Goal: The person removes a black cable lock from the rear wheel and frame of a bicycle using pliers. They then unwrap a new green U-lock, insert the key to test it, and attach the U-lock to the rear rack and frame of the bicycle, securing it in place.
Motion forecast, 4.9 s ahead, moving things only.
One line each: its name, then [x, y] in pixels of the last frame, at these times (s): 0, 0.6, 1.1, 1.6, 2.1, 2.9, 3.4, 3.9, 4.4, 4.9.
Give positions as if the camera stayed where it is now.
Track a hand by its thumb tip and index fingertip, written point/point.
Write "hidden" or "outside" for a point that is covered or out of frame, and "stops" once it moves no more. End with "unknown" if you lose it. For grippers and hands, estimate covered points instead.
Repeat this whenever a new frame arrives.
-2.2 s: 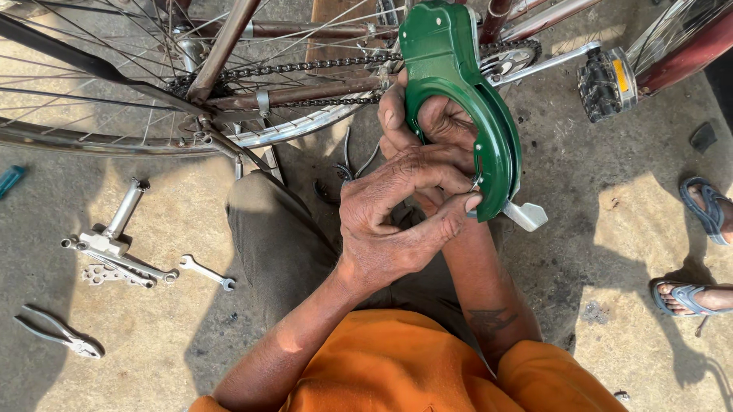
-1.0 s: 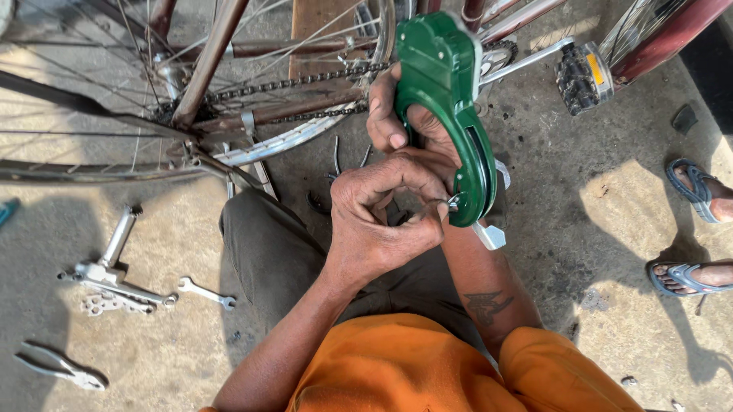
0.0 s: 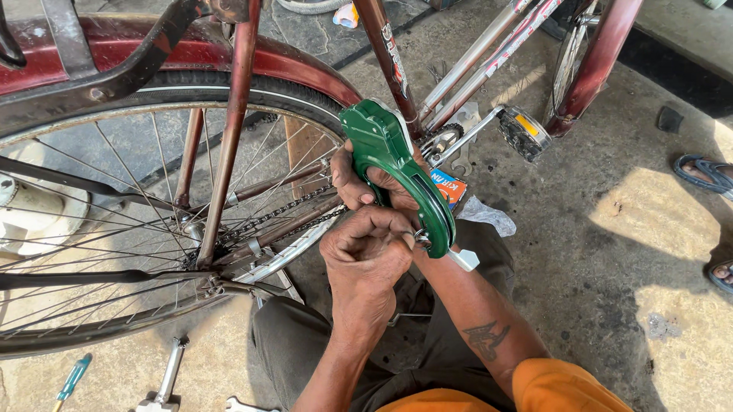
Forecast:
green ring lock: [399, 167] [406, 166] [414, 161] [390, 174] [350, 236] [348, 196] [343, 185] [340, 182] [333, 172] [365, 161]
bunch of silver keys: hidden hidden hidden hidden [418, 270] [367, 258] [365, 267] [364, 261] [359, 249] [353, 238]
left hand: [408, 239]/[410, 237] [418, 239]/[419, 233] [420, 232]/[427, 224] [423, 235]/[424, 227] [391, 273]/[392, 264] [319, 251]/[344, 237] [330, 231]/[346, 232] [339, 225]/[328, 216] [342, 223]/[325, 210] [353, 221]/[325, 194]
right hand: [375, 172]/[351, 142] [378, 168]/[360, 137] [385, 161]/[365, 133] [368, 169]/[354, 153] [362, 208]/[352, 179] [361, 194]/[374, 168] [362, 188]/[371, 168] [355, 242]/[360, 234] [349, 230]/[357, 226] [354, 214]/[353, 216]

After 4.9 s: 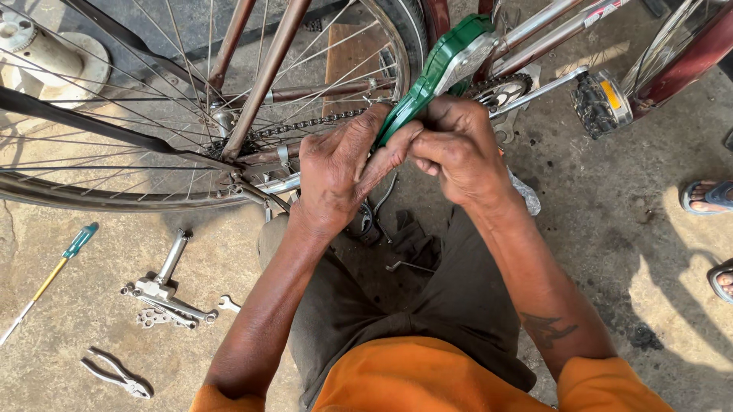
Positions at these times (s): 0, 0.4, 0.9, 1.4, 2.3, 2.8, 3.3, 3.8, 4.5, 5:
green ring lock: [441, 78] [411, 65] [399, 68] [358, 54] [382, 121] [384, 114] [378, 105] [361, 104] [376, 158] [382, 168]
bunch of silver keys: [398, 166] [396, 156] [397, 156] [435, 121] [457, 159] [438, 169] [427, 175] [468, 148] [419, 131] [425, 149]
left hand: [406, 146]/[385, 107] [398, 122]/[374, 100] [394, 110]/[375, 102] [338, 78]/[346, 91] [415, 166]/[410, 148] [421, 154]/[407, 143] [408, 157]/[394, 145] [357, 140]/[379, 135] [329, 173]/[376, 186] [372, 189]/[388, 180]
right hand: [405, 141]/[404, 142] [394, 135]/[395, 136] [394, 133]/[399, 137] [459, 104]/[459, 108] [474, 163]/[477, 143] [456, 178]/[459, 156] [438, 187]/[436, 164] [467, 155]/[476, 142] [439, 130]/[449, 110] [434, 153]/[428, 137]

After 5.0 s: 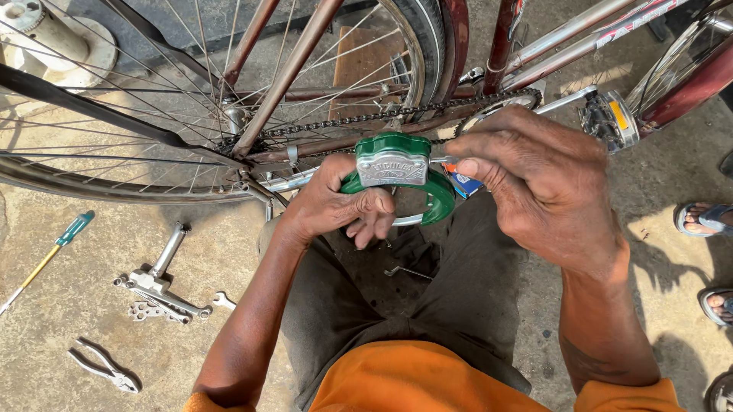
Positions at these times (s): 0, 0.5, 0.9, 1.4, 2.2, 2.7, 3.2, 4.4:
green ring lock: [399, 175] [404, 190] [412, 196] [402, 202] [409, 200] [429, 199] [406, 189] [414, 213]
bunch of silver keys: [447, 160] [457, 170] [464, 179] [470, 188] [467, 186] [468, 180] [431, 188] hidden
left hand: [388, 196]/[402, 187] [402, 185]/[403, 156] [404, 195]/[405, 165] [376, 202]/[383, 169] [389, 194]/[399, 166] [430, 196]/[421, 176] [419, 215]/[423, 186] [428, 219]/[414, 214]
right hand: [455, 165]/[451, 148] [465, 174]/[463, 159] [491, 183]/[498, 166] [511, 181]/[524, 175] [492, 176]/[506, 170] [478, 178]/[485, 174] [438, 188]/[444, 180] [439, 186]/[439, 184]

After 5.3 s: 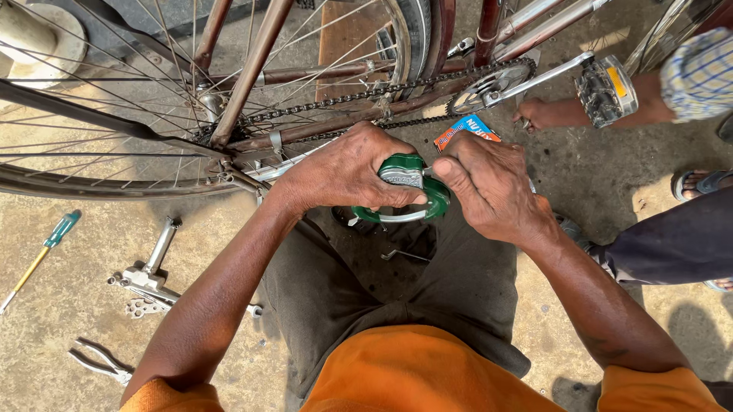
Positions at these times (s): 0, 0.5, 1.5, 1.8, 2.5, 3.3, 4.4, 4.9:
green ring lock: [403, 185] [400, 177] [385, 158] [378, 162] [381, 181] [404, 232] [386, 202] [384, 197]
bunch of silver keys: [428, 172] [395, 164] [335, 150] [332, 147] [407, 182] [452, 245] [424, 197] [426, 201]
left hand: [422, 206]/[405, 189] [402, 195]/[400, 173] [371, 164]/[381, 144] [362, 167]/[376, 149] [380, 202]/[358, 204] [406, 260]/[392, 238] [370, 190]/[367, 204] [410, 189]/[399, 204]
right hand: [438, 165]/[454, 174] [431, 167]/[435, 177] [427, 200]/[452, 137] [431, 205]/[444, 143] [401, 190]/[402, 177] [458, 251]/[469, 243] [434, 203]/[447, 203] [419, 193]/[435, 188]

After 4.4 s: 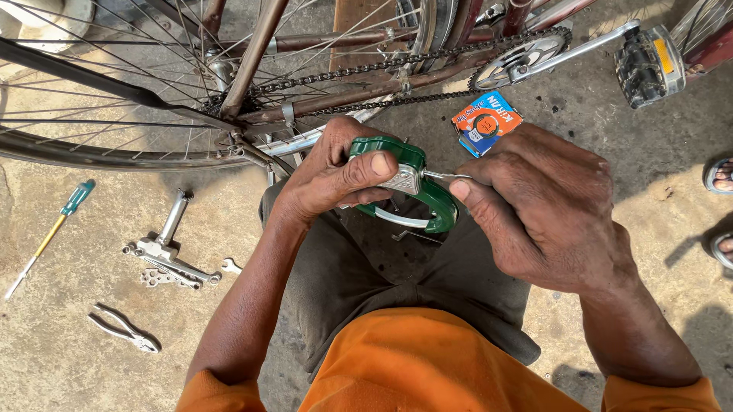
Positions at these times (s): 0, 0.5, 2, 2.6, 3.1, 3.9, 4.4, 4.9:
green ring lock: [403, 181] [402, 175] [407, 115] [401, 114] [414, 141] [411, 141] [423, 109] [401, 139]
bunch of silver keys: [447, 176] [446, 181] [365, 101] [339, 105] [406, 117] [435, 136] [396, 92] [358, 125]
left hand: [387, 167]/[382, 183] [431, 168]/[416, 184] [408, 117]/[405, 113] [389, 122]/[397, 108] [414, 157]/[406, 156] [414, 162]/[407, 144] [422, 110]/[423, 103] [385, 138]/[389, 139]
right hand: [457, 183]/[471, 184] [439, 173]/[456, 168] [416, 183]/[478, 108] [446, 167]/[477, 101] [464, 160]/[468, 122] [449, 146]/[459, 141] [404, 179]/[482, 97] [445, 176]/[461, 130]

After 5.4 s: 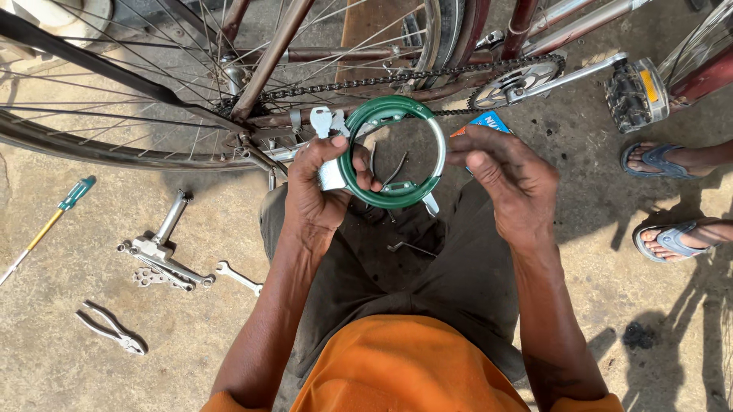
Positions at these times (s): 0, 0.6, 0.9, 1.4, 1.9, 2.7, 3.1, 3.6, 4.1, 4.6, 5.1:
green ring lock: [384, 153] [394, 167] [393, 183] [399, 133] [420, 173] [406, 174] [398, 47] outside outside outside outside
bunch of silver keys: [326, 121] [366, 140] [407, 168] [401, 100] [433, 166] [437, 123] [439, 101] outside outside outside outside
left hand: [340, 139]/[347, 146] [382, 167]/[386, 134] [396, 194]/[407, 112] [400, 152]/[403, 78] [414, 202]/[440, 102] [445, 182]/[451, 61] outside outside outside outside outside
right hand: [469, 158]/[467, 133] [447, 157]/[440, 142] [432, 164]/[432, 131] [438, 161]/[446, 151] [437, 168]/[446, 155] [407, 195]/[422, 132] [403, 96]/[418, 69] outside outside outside outside

